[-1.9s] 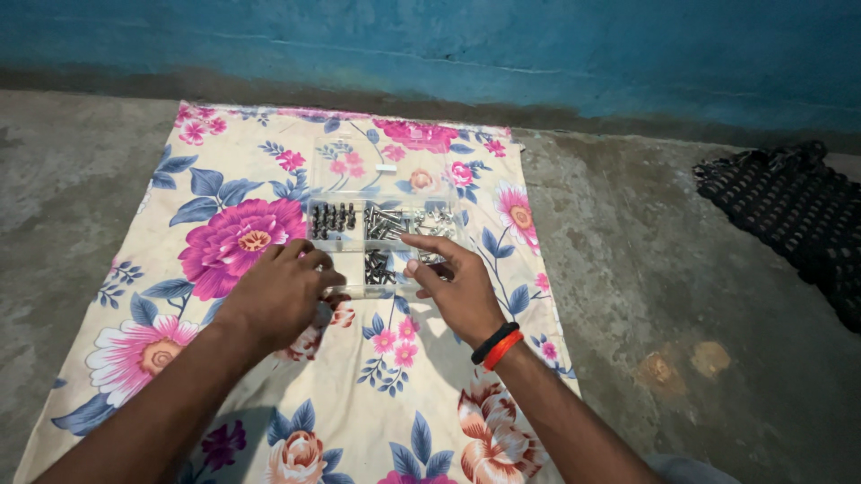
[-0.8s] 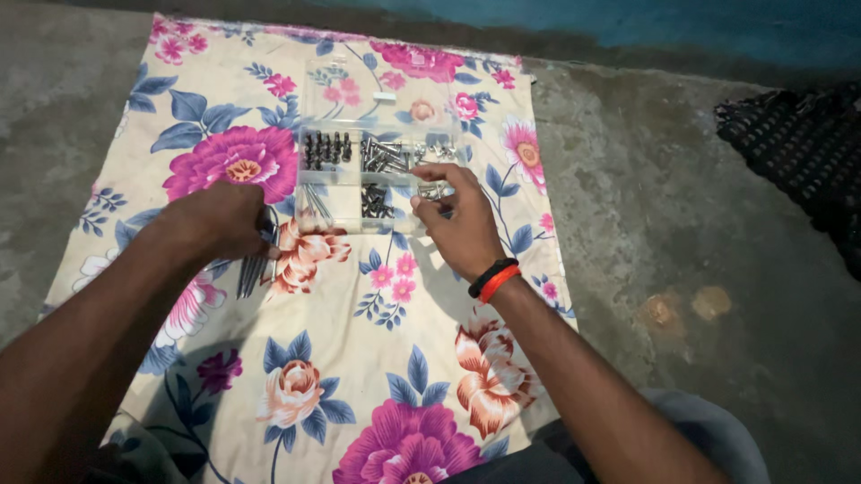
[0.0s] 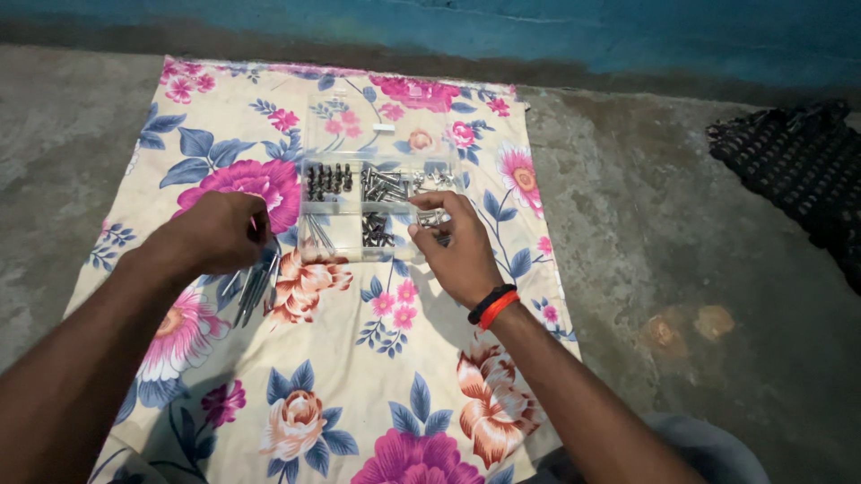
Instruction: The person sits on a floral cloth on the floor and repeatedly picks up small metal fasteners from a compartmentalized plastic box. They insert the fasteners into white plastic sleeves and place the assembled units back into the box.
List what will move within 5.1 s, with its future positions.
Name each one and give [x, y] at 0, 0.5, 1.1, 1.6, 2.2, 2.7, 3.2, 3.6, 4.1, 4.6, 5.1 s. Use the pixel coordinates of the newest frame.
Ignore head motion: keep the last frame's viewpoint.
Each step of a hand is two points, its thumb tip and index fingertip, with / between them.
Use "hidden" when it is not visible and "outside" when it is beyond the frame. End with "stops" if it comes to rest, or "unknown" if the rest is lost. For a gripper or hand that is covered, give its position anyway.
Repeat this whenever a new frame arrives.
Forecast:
long steel nails (small bunch): [273, 245] [278, 241] [381, 208] [405, 202] [413, 198] [383, 196] [395, 193] [393, 185] [401, 191] [396, 200] [406, 217]
left hand: [253, 254]/[261, 238] [262, 248]/[273, 236] [347, 199]/[353, 190] [369, 217]/[379, 207] [381, 219]/[381, 211] [373, 194]/[378, 189] [364, 203]/[364, 208] [361, 199]/[363, 198] [386, 217]/[381, 213] [388, 220]/[386, 218] [405, 236]/[390, 235]
right hand: [413, 229]/[416, 202] [410, 230]/[410, 206] [416, 223]/[409, 219] [439, 193]/[428, 189] [416, 206]/[406, 206] [408, 213]/[402, 206] [429, 196]/[427, 186] [435, 205]/[423, 176] [427, 202]/[424, 168] [423, 220]/[414, 185] [424, 217]/[414, 200]

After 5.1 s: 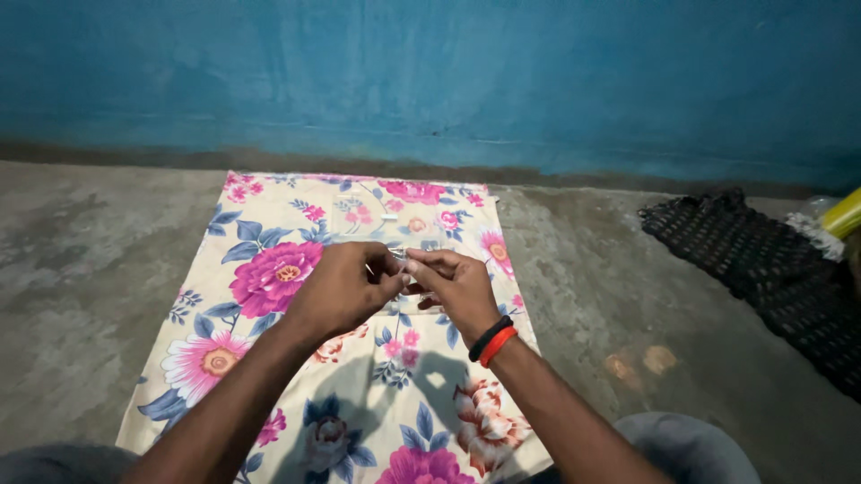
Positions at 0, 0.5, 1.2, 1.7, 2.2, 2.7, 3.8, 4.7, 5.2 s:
long steel nails (small bunch): [402, 266] [400, 261] [382, 270] [381, 253] [383, 258] [382, 252] [401, 265] [397, 249] [403, 260]
left hand: [402, 280]/[391, 280] [377, 271]/[384, 258] [382, 285]/[379, 282] [386, 268]/[373, 237] [372, 252]/[371, 242] [367, 251]/[363, 240] [404, 274]/[401, 262] [395, 264]/[392, 234] [382, 257]/[379, 251]
right hand: [416, 266]/[408, 254] [426, 260]/[426, 256] [399, 302]/[389, 261] [406, 304]/[394, 258] [416, 284]/[411, 258] [418, 283]/[410, 255] [412, 294]/[405, 252] [412, 283]/[407, 264] [428, 269]/[420, 266]

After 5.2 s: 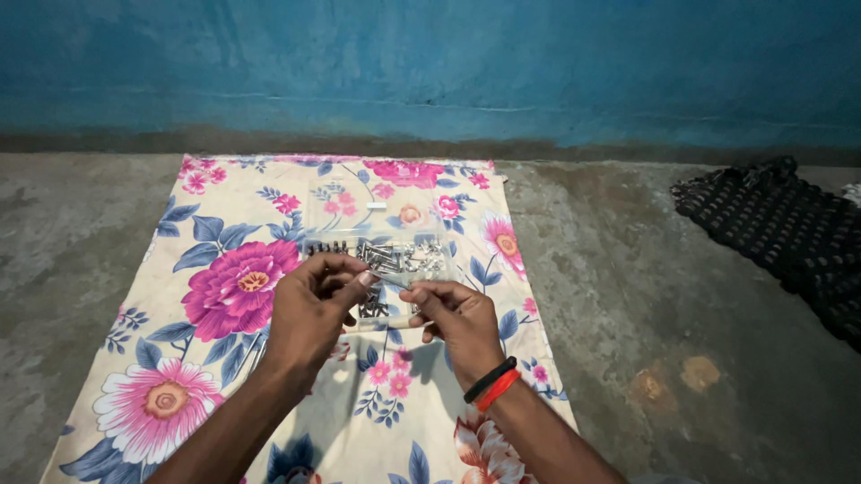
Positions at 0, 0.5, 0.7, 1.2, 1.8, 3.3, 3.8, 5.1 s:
long steel nails (small bunch): [390, 282] [397, 278] [397, 278] [400, 279] [401, 285] [371, 280] [328, 306] [337, 305]
left hand: [366, 281]/[363, 272] [369, 280]/[367, 278] [369, 283]/[369, 280] [372, 285]/[375, 278] [374, 296]/[376, 287] [352, 282]/[351, 272] [322, 314]/[325, 290] [262, 350]/[261, 340]
right hand: [419, 292]/[411, 287] [433, 284]/[423, 280] [435, 282]/[423, 281] [433, 281]/[422, 280] [433, 289]/[424, 278] [414, 305]/[403, 276] [413, 311]/[406, 270] [415, 312]/[406, 294]

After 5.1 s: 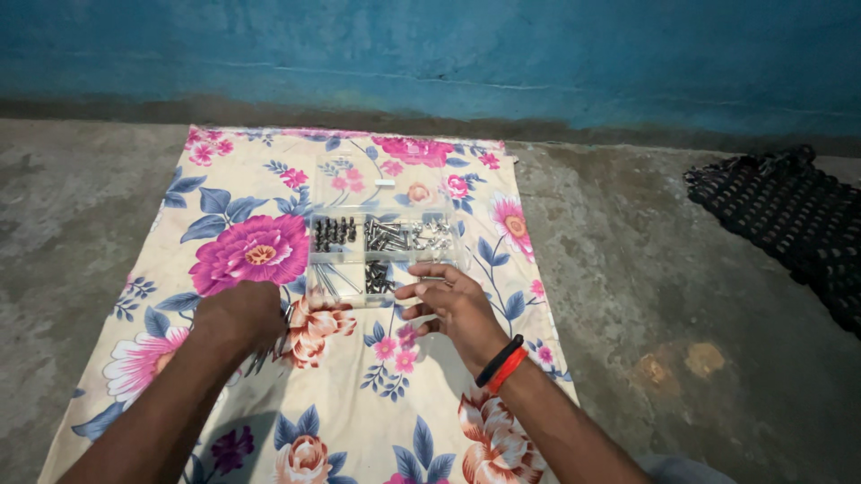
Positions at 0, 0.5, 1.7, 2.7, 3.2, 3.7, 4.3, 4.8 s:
bunch of long steel nails: [256, 360] [252, 353] [361, 324] [398, 269] [401, 263] [400, 267] [400, 262] [401, 256]
left hand: [268, 323]/[266, 313] [271, 319]/[267, 308] [359, 303]/[355, 307] [369, 276]/[376, 253] [360, 265]/[365, 248] [366, 269]/[373, 251] [369, 262]/[374, 253] [356, 243]/[374, 239]
right hand: [421, 289]/[413, 272] [418, 293]/[406, 281] [399, 312]/[386, 305] [415, 288]/[406, 283] [417, 284]/[408, 280] stops

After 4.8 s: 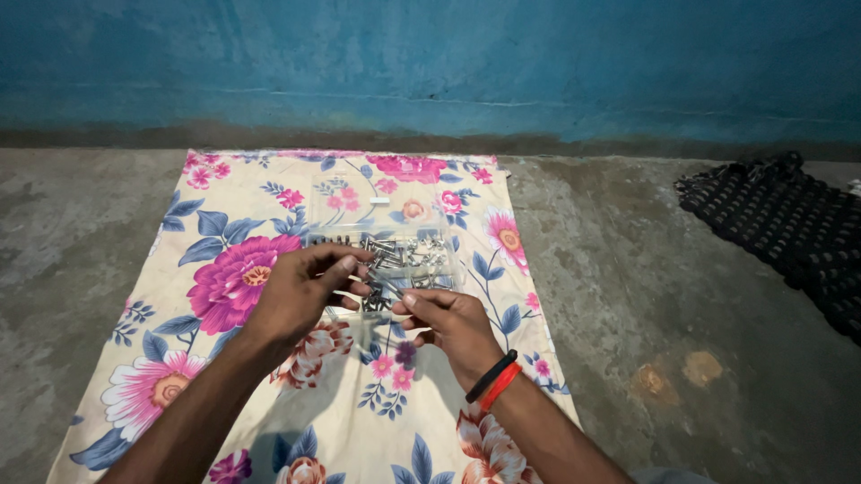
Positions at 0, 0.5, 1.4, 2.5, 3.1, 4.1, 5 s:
bunch of long steel nails: [385, 284] [386, 284] [365, 258] [349, 260] [356, 257] [363, 257] [386, 282]
left hand: [351, 262]/[369, 257] [364, 273]/[374, 258] [335, 255]/[339, 248] [323, 245]/[326, 245] [329, 249]/[331, 244] [337, 248]/[342, 239] [362, 273]/[368, 262]
right hand: [413, 298]/[401, 298] [411, 300]/[400, 297] [404, 307]/[402, 257] [392, 328]/[386, 268] [396, 322]/[393, 265] [400, 322]/[396, 265] [409, 301]/[404, 289]

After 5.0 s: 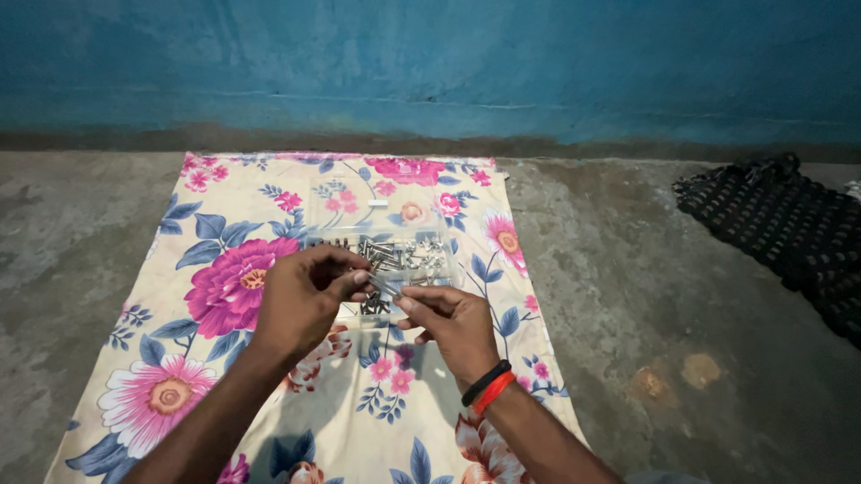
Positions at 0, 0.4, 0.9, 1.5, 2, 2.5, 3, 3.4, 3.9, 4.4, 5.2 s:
bunch of long steel nails: [383, 285] [386, 282] [390, 280] [391, 283] [392, 281] [386, 285] [388, 305] [400, 292] [397, 276] [394, 276] [385, 279]
left hand: [359, 276]/[365, 265] [370, 270]/[367, 260] [388, 284]/[395, 277] [395, 296]/[396, 294] [395, 295]/[398, 298] [387, 285]/[383, 294] [379, 318]/[381, 316] [377, 299]/[375, 289] [375, 288]/[370, 274] [373, 281]/[371, 269] [359, 269]/[361, 262]
right hand: [406, 304]/[402, 292] [402, 304]/[400, 296] [403, 302]/[399, 295] [400, 305]/[398, 305] [402, 307]/[400, 303] [409, 306]/[399, 291] [401, 307]/[395, 293] [429, 288]/[424, 279] [431, 284]/[426, 274] [423, 288]/[421, 277] [414, 292]/[408, 285]

